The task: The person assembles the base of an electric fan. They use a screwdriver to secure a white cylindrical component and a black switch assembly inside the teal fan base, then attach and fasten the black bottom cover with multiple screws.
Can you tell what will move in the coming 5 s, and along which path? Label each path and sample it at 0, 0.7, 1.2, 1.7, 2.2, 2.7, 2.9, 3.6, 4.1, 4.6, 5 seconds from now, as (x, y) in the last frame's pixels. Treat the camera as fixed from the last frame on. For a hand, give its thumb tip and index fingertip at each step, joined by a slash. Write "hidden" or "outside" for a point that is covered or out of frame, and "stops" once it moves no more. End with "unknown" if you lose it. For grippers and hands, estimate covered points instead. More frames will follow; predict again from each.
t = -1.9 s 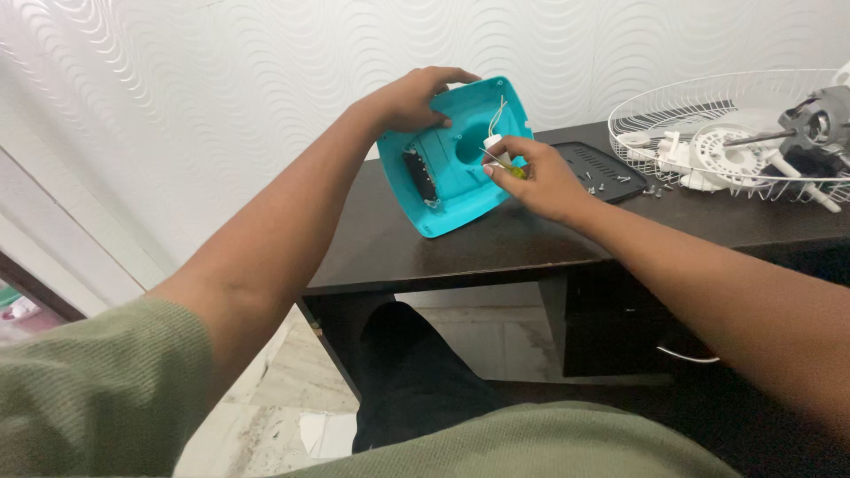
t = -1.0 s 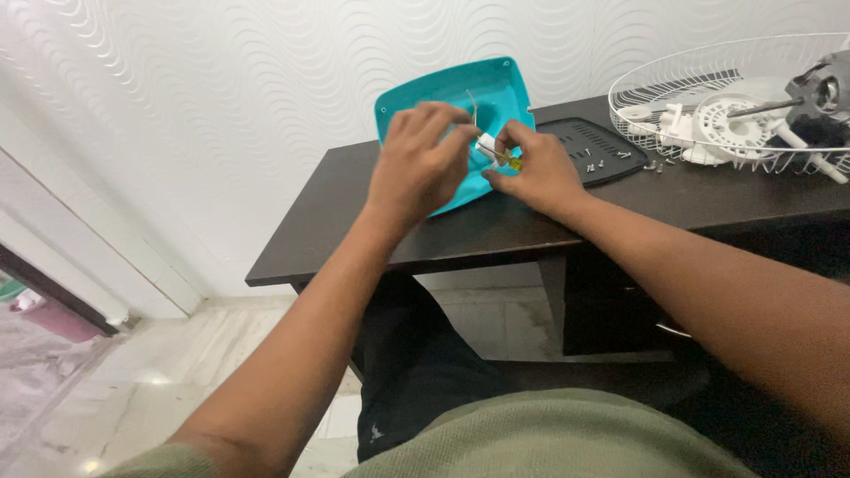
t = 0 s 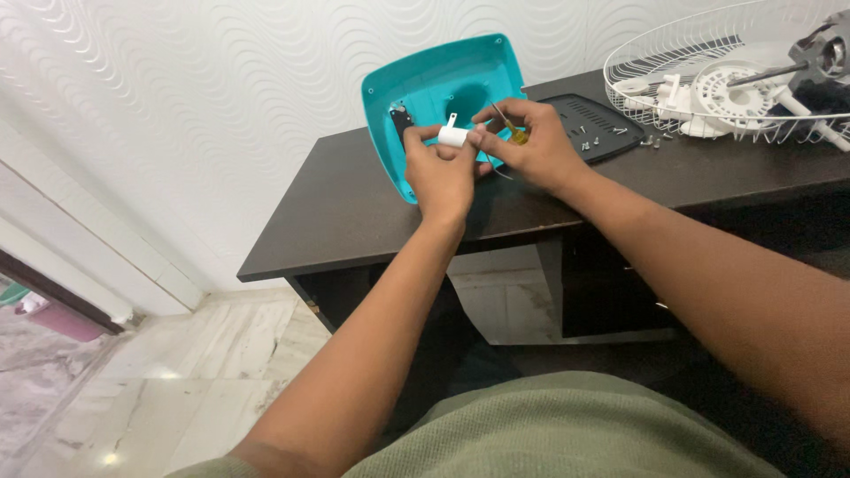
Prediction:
white cylindrical capacitor with wires: (454, 137) (456, 137) (471, 149) (452, 150) (453, 154) (455, 159) (457, 161) (475, 166) (464, 152) (454, 152) (454, 156)
yellow-handled screwdriver: (514, 130) (524, 120) (516, 125) (502, 146) (506, 144) (506, 143) (542, 114) (604, 126) (607, 129) (627, 107) (570, 111)
left hand: (481, 127)/(443, 130) (478, 136)/(441, 136) (492, 152)/(457, 146) (470, 153)/(439, 145) (470, 153)/(436, 159) (472, 152)/(441, 143) (471, 156)/(443, 151) (492, 165)/(461, 164) (484, 149)/(452, 151) (472, 147)/(443, 146) (483, 152)/(452, 149)
right hand: (478, 140)/(480, 129) (508, 155)/(487, 122) (510, 134)/(510, 122) (504, 152)/(500, 128) (505, 150)/(509, 138) (495, 147)/(507, 141) (518, 111)/(533, 115) (598, 148)/(605, 128) (598, 148)/(612, 132) (605, 117)/(610, 110) (538, 119)/(543, 111)

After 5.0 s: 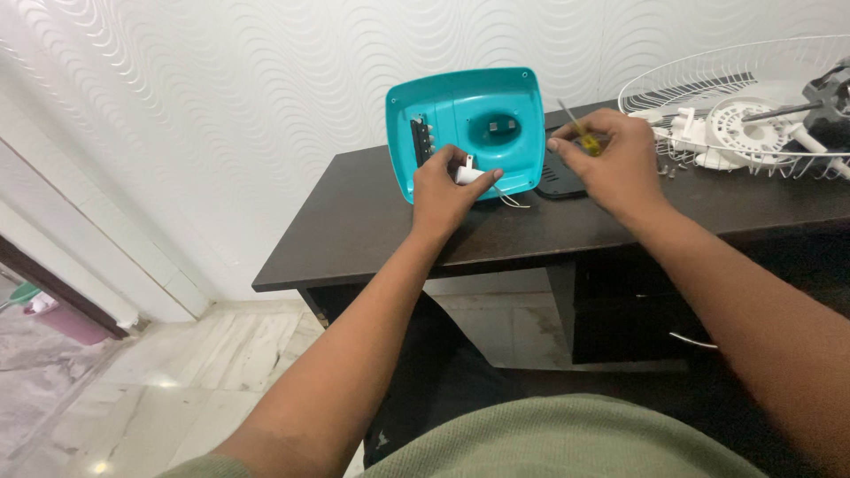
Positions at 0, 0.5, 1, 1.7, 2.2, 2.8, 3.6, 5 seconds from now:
teal plastic fan base: (465, 134) (465, 134) (465, 134) (465, 134) (465, 134) (465, 134) (483, 137) (479, 140)
white cylindrical capacitor with wires: (470, 175) (491, 171) (501, 171) stops
yellow-handled screwdriver: (586, 138) (528, 157) (536, 151) (537, 151) (532, 158) (535, 151) (524, 149) (524, 151)
left hand: (499, 173)/(468, 169) (483, 155)/(492, 151) (500, 167)/(497, 158) (505, 176)/(492, 163) (507, 182)/(489, 169) (422, 142)/(369, 115) (444, 168)/(415, 148) (446, 176)/(430, 148)
right hand: (555, 144)/(560, 137) (506, 163)/(507, 152) (509, 163)/(509, 155) (510, 162)/(509, 157) (504, 164)/(505, 157) (507, 158)/(508, 153) (496, 168)/(496, 158) (501, 161)/(503, 154)

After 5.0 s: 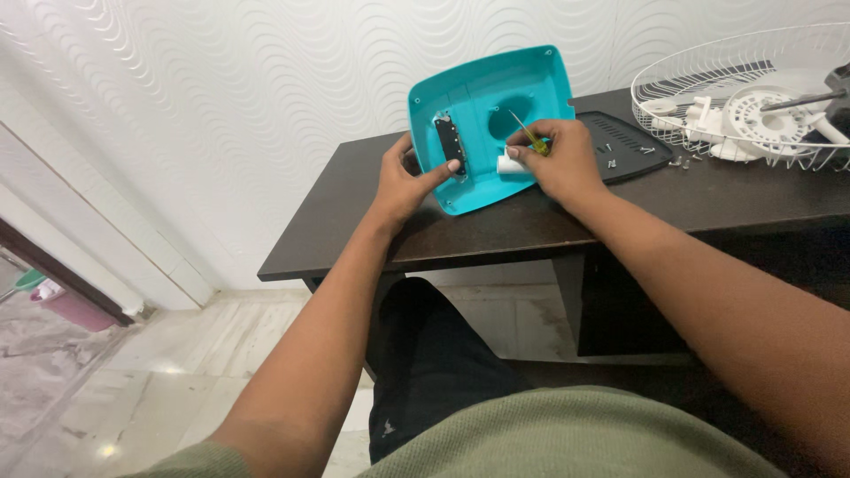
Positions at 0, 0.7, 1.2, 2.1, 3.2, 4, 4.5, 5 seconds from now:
white cylindrical capacitor with wires: (511, 165) (504, 169) (503, 166) (500, 165) (492, 164) (498, 173) (493, 176) (497, 168)
yellow-handled screwdriver: (535, 141) (522, 144) (520, 138) (507, 135) (502, 139) (511, 137) (501, 139) (506, 132)
left hand: (456, 166)/(439, 137) (494, 181)/(491, 158) (502, 177)/(490, 155) (494, 174)/(486, 158) (492, 169)/(479, 158) (510, 182)/(486, 168) (506, 181)/(479, 168) (506, 177)/(481, 164)
right hand: (512, 151)/(514, 144) (503, 155)/(505, 147) (502, 151)/(503, 141) (497, 152)/(499, 142) (488, 152)/(486, 143) (496, 160)/(496, 149) (492, 162)/(493, 150) (494, 154)/(501, 127)

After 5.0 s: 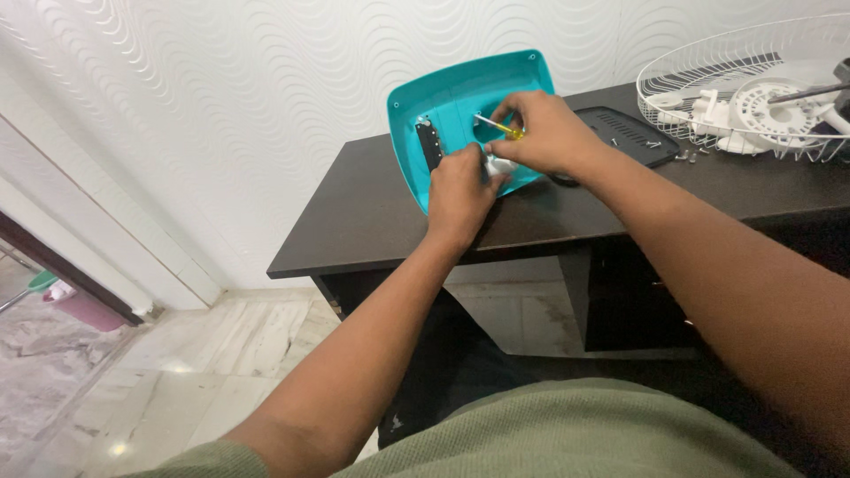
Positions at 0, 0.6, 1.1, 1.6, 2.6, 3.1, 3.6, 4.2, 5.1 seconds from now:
yellow-handled screwdriver: (507, 130) (519, 158) (516, 158) (515, 159) (516, 159) (520, 157) (518, 158) (506, 155) (502, 156)
right hand: (496, 153)/(502, 125) (509, 164)/(510, 154) (511, 165)/(510, 156) (511, 166)/(510, 155) (509, 163)/(511, 155) (512, 162)/(514, 154) (510, 163)/(514, 154) (507, 155)/(514, 153) (506, 159)/(526, 162)

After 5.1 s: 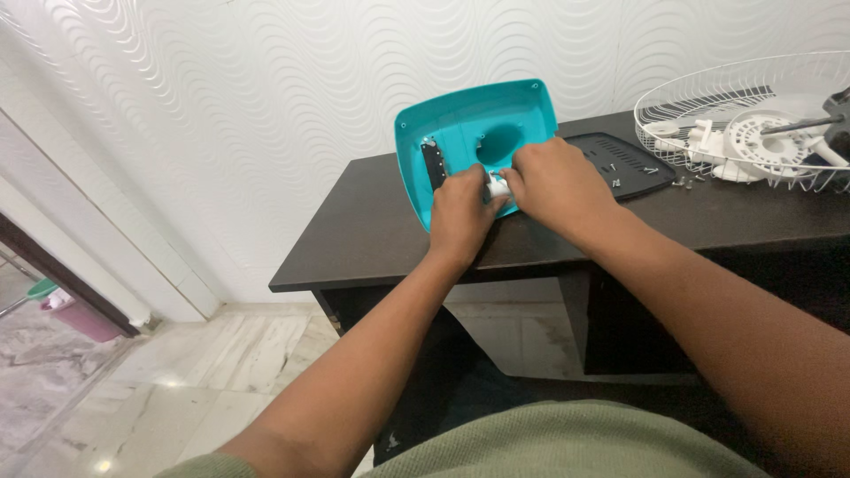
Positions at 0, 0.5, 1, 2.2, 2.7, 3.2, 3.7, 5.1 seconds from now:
left hand: (506, 198)/(481, 190) (506, 196)/(481, 189) (506, 196)/(482, 188) (505, 198)/(481, 189) (502, 193)/(480, 189) (503, 194)/(481, 189) (431, 132)/(385, 92) (463, 165)/(429, 155)

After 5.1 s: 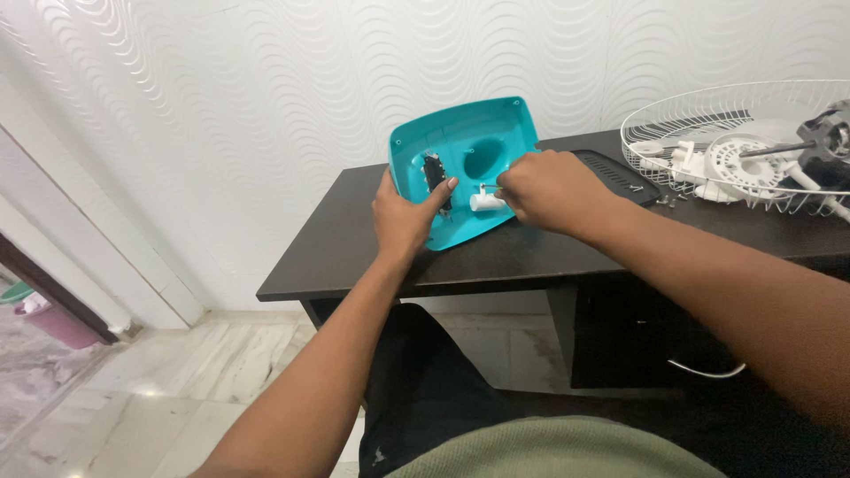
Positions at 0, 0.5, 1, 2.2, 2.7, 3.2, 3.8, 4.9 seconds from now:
yellow-handled screwdriver: (497, 187) (499, 186) (501, 191) (511, 172) (532, 188) (534, 189) (515, 193) (507, 187)
left hand: (455, 181)/(422, 170) (455, 181)/(422, 169) (450, 181)/(415, 168) (452, 182)/(418, 171) (449, 183)/(422, 173) (449, 183)/(422, 170) (431, 168)/(421, 174) (415, 168)/(414, 172)
right hand: (501, 201)/(516, 197) (497, 191)/(509, 194) (501, 191)/(504, 209) (507, 178)/(517, 166) (521, 184)/(518, 178) (521, 181)/(517, 180) (501, 198)/(507, 191) (508, 195)/(510, 187)

